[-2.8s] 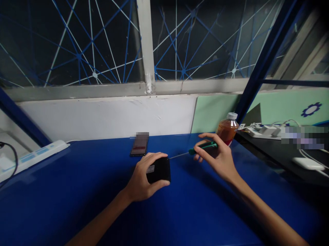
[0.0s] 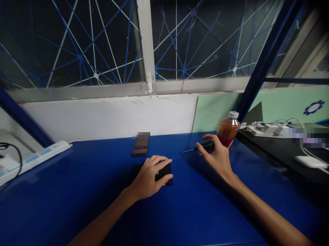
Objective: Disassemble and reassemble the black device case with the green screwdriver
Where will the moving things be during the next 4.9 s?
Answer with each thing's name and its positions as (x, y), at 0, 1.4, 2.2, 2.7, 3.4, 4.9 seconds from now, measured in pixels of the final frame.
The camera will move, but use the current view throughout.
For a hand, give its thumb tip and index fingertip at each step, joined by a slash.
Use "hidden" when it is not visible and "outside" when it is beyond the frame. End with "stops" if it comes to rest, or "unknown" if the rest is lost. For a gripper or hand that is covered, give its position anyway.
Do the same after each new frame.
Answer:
black device case: (158, 174) (158, 174) (158, 174) (158, 174) (158, 174) (157, 164)
green and black screwdriver: (202, 147) (202, 147) (195, 152) (194, 154) (192, 155) (203, 151)
left hand: (171, 175)/(174, 161) (171, 175)/(174, 162) (168, 169)/(169, 163) (166, 167)/(167, 167) (166, 167)/(171, 164) (169, 175)/(167, 151)
right hand: (199, 144)/(203, 138) (198, 144)/(203, 139) (194, 146)/(197, 142) (191, 148)/(195, 145) (190, 152)/(194, 145) (203, 145)/(207, 141)

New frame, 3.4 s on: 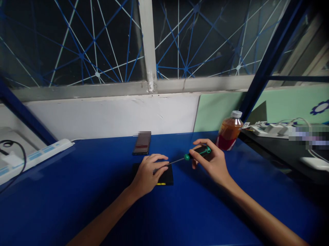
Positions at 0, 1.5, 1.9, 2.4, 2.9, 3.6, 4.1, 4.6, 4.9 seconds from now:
black device case: (158, 174) (158, 164) stops
green and black screwdriver: (193, 155) (205, 151) (204, 152) (203, 152) (203, 153) (203, 152) (202, 151) (203, 154) (201, 151)
left hand: (166, 167)/(172, 164) (170, 175)/(168, 150) (169, 172)/(168, 150) stops
right hand: (192, 151)/(195, 145) (204, 144)/(209, 141) (204, 147)/(208, 142) (206, 147)/(207, 139) (204, 144)/(206, 142) (208, 145)/(208, 138) (205, 147)/(207, 139) (203, 146)/(206, 139) (204, 146)/(208, 136)

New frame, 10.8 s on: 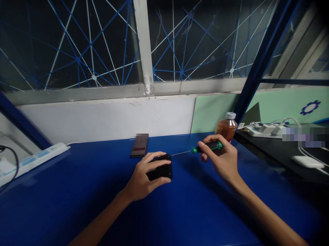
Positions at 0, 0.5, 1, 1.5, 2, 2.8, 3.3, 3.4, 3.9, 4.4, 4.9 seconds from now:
black device case: (157, 168) (158, 169) (156, 172) (156, 176) (156, 175) (155, 171) (154, 173) (153, 173) stops
green and black screwdriver: (201, 148) (200, 149) (198, 156) (199, 167) (196, 165) (195, 165) stops
left hand: (169, 179)/(171, 163) (169, 180)/(172, 165) (170, 185)/(170, 159) (171, 191)/(172, 160) (170, 190)/(171, 158) (161, 183)/(166, 158) (159, 184)/(166, 159) (159, 185)/(166, 159) (159, 186)/(166, 161) (159, 186)/(167, 162) (158, 186)/(166, 159)
right hand: (200, 143)/(206, 143) (199, 143)/(206, 142) (198, 151)/(199, 156) (198, 171)/(200, 176) (188, 162)/(197, 171) (188, 169)/(193, 167) (188, 168)/(193, 168) (188, 170)/(193, 169) (185, 171)/(191, 168) (187, 172)/(192, 168) (189, 166)/(191, 166)

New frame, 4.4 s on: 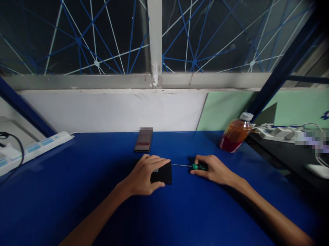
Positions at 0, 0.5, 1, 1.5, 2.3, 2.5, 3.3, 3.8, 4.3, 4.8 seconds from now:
left hand: (164, 184)/(172, 160) (161, 184)/(171, 157) (168, 184)/(176, 155) (177, 185)/(174, 158) (177, 183)/(174, 159) (176, 183)/(175, 159) (176, 183)/(175, 159) (177, 183)/(175, 160) (177, 184)/(175, 160) (172, 165)/(174, 163)
right hand: (192, 172)/(197, 168) (195, 166)/(197, 165) (193, 166)/(196, 162) (195, 168)/(196, 163) (194, 169)/(197, 164) (195, 164)/(196, 163) (194, 168)/(198, 163) (193, 168)/(199, 165) (195, 166)/(201, 164) (194, 170)/(200, 169)

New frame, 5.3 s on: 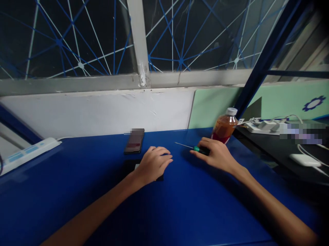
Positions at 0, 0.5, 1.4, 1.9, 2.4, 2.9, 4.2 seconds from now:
green and black screwdriver: (200, 150) (202, 155) (193, 173) (193, 173) (193, 171) stops
left hand: (172, 160)/(175, 159) (168, 183)/(169, 159) (164, 183)/(166, 161) (164, 182)/(166, 162) (164, 182)/(166, 161) (164, 180)/(165, 160) (162, 178)/(166, 159)
right hand: (193, 151)/(202, 154) (193, 156)/(202, 158) (189, 177)/(197, 179) (189, 178)/(196, 179) (185, 172)/(192, 174) (186, 179)/(189, 173) (186, 178)/(191, 171)

